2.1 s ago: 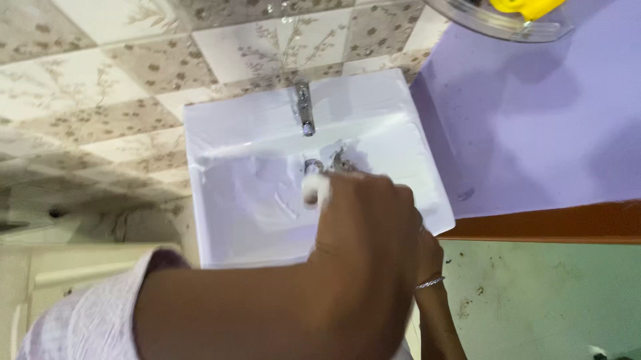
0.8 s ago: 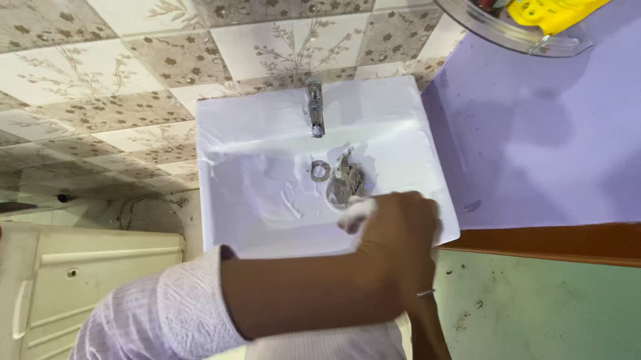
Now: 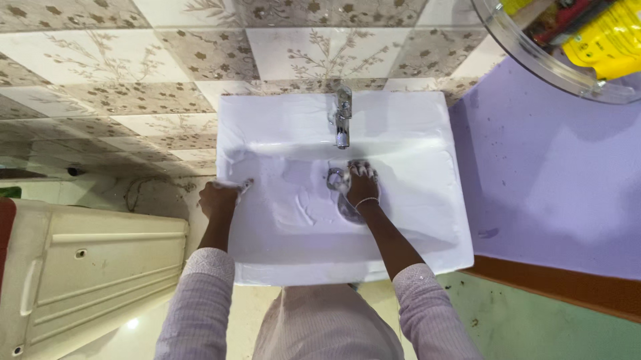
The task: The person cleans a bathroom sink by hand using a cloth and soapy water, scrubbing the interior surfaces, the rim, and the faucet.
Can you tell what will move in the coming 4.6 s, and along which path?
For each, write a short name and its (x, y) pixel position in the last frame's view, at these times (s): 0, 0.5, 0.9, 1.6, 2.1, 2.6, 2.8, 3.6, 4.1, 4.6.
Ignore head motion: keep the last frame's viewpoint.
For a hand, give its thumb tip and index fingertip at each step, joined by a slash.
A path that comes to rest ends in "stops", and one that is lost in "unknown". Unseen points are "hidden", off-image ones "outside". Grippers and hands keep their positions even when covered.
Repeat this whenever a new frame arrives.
grey soapy cloth: (351, 196) (333, 207) (247, 202) (318, 162) (361, 167) (319, 164) (318, 172) (280, 179) (391, 153) (325, 165)
left hand: (251, 183)/(225, 193) (254, 159)/(229, 167) (258, 162)/(219, 143) (245, 161)/(214, 141) (245, 159)/(214, 140) (249, 161)/(215, 140) (249, 160)/(216, 141) (241, 163)/(213, 141) stops
right hand: (338, 188)/(352, 164) (355, 229)/(355, 205) (280, 238)/(263, 233) (317, 188)/(315, 170) (373, 169)/(371, 154) (335, 183)/(333, 170) (337, 184)/(334, 172) (290, 207)/(287, 191) (388, 172)/(390, 159) (329, 191)/(329, 176)

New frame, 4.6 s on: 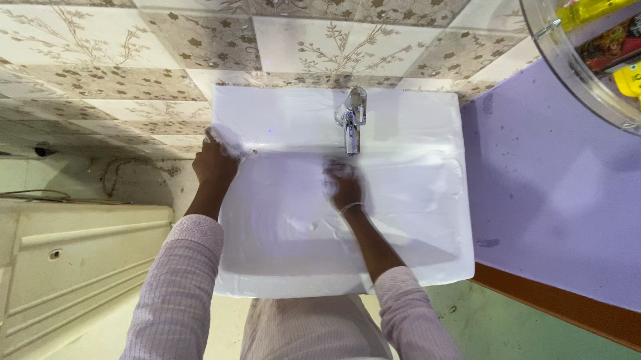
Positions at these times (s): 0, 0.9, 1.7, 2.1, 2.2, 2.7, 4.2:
grey soapy cloth: (338, 177) (416, 167) (430, 165) (295, 173) (301, 182) (365, 172) (467, 163)
right hand: (330, 189)/(330, 173) (394, 179)/(399, 165) (404, 173)/(408, 163) (294, 191)/(293, 173) (304, 194)/(299, 177) (352, 180)/(351, 173) (467, 148)/(463, 150)

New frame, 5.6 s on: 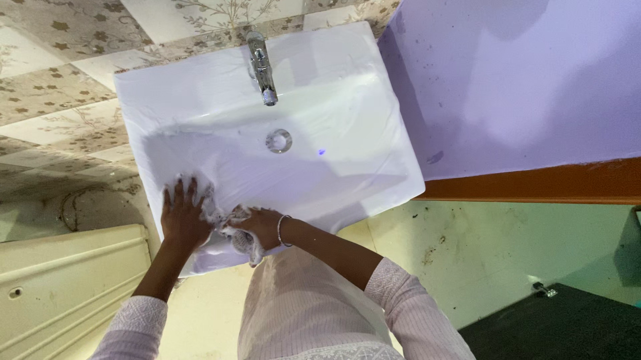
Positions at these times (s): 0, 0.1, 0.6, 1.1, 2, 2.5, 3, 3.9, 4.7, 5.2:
grey soapy cloth: (241, 235) (259, 228) (327, 201) (378, 187) (374, 185) (389, 117) (353, 45) (347, 34) (339, 39) (320, 43)
left hand: (220, 220)/(207, 186) (232, 231)/(227, 201) (320, 233)/(309, 219) (357, 218)/(356, 194) (213, 235)/(169, 218) (190, 175)/(128, 178) (170, 141)/(105, 131) (160, 138)/(116, 128) (154, 142)/(123, 131) (149, 143)/(105, 124)
right hand: (256, 271)/(224, 228) (276, 263)/(246, 220) (340, 231)/(319, 206) (380, 213)/(366, 189) (359, 207)/(367, 178) (377, 136)/(408, 105) (341, 61)/(361, 31) (336, 29)/(354, 21) (335, 30)/(343, 24) (326, 38)/(329, 17)

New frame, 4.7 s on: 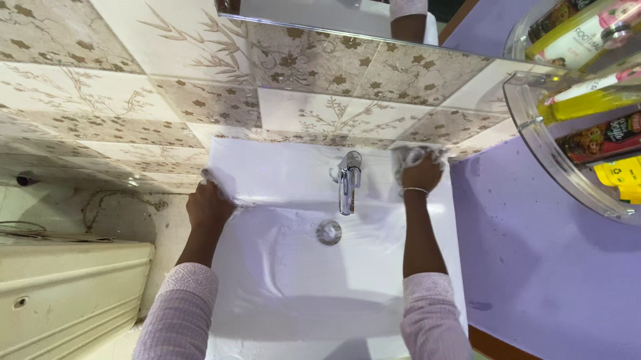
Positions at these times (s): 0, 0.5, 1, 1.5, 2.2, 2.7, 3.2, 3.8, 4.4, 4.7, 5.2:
grey soapy cloth: (414, 160) (398, 160) (364, 149) (419, 162) (390, 173) (377, 131) (259, 138) (280, 145) (243, 154) (314, 184) (351, 248)
left hand: (227, 194)/(206, 175) (223, 193)/(196, 167) (223, 193)/(200, 169) (226, 196)/(203, 170) (227, 196)/(203, 170) (225, 195)/(203, 170) (225, 187)/(207, 167) (222, 184)/(206, 167) (222, 187)/(212, 174) (239, 191)/(228, 157) (327, 199)/(319, 159)
right hand: (413, 153)/(421, 150) (404, 157)/(413, 143) (366, 154)/(366, 145) (427, 154)/(431, 150) (388, 172)/(404, 163) (387, 134)/(383, 124) (260, 144)/(262, 143) (286, 151)/(283, 139) (253, 168)/(253, 154) (309, 208)/(322, 196) (345, 267)/(355, 247)

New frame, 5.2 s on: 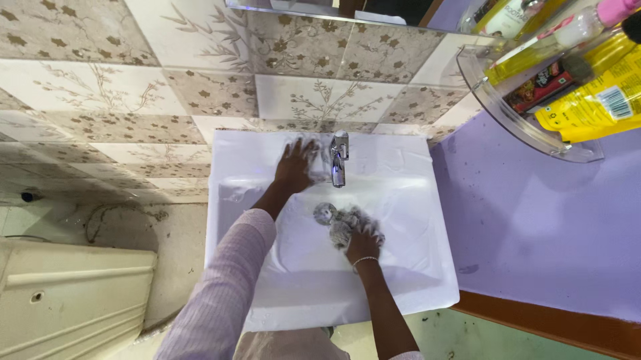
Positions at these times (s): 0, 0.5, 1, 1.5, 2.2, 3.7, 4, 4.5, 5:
grey soapy cloth: (351, 227) (359, 176) (326, 132) (342, 166) (337, 171) (333, 157) (378, 235) (370, 242) (335, 222)
chrome faucet lever: (342, 146) (342, 146) (342, 146) (342, 146) (342, 146) hidden (343, 146) (350, 139) (354, 142)
left hand: (325, 180)/(314, 145) (324, 172)/(328, 148) (318, 169)/(332, 168) (324, 183)/(337, 182) (331, 170)/(326, 155) (312, 156)/(313, 143) (332, 152)/(332, 144) (341, 141)/(337, 142) (347, 145)/(344, 144)
right hand: (347, 245)/(354, 226) (353, 186)/(364, 162) (322, 136)/(330, 119) (346, 163)/(338, 158) (347, 162)/(345, 153) (341, 159)/(350, 147) (378, 226)/(377, 208) (373, 227)/(370, 215) (334, 205)/(332, 202)

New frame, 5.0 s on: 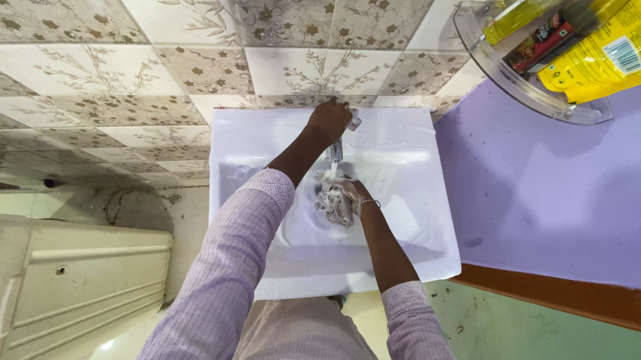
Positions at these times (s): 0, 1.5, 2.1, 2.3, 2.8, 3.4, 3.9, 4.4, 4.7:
grey soapy cloth: (335, 201) (331, 185) (330, 188) (331, 190) (321, 190) (330, 188) (331, 191) (341, 182) (333, 181)
left hand: (344, 121)/(341, 121) (324, 164)/(339, 174) (322, 168)/(338, 169) (323, 170)/(331, 168) (327, 172)/(336, 172) (341, 173)/(350, 177) (337, 176)/(337, 180) (332, 185)/(327, 180) (325, 170)/(328, 173)
right hand: (334, 183)/(333, 181) (323, 174)/(331, 166) (346, 174)/(342, 170) (343, 172)/(338, 171) (312, 179)/(307, 173) (316, 181)/(321, 171) (332, 170)/(336, 170) (342, 171)/(342, 172) (325, 184)/(343, 159)

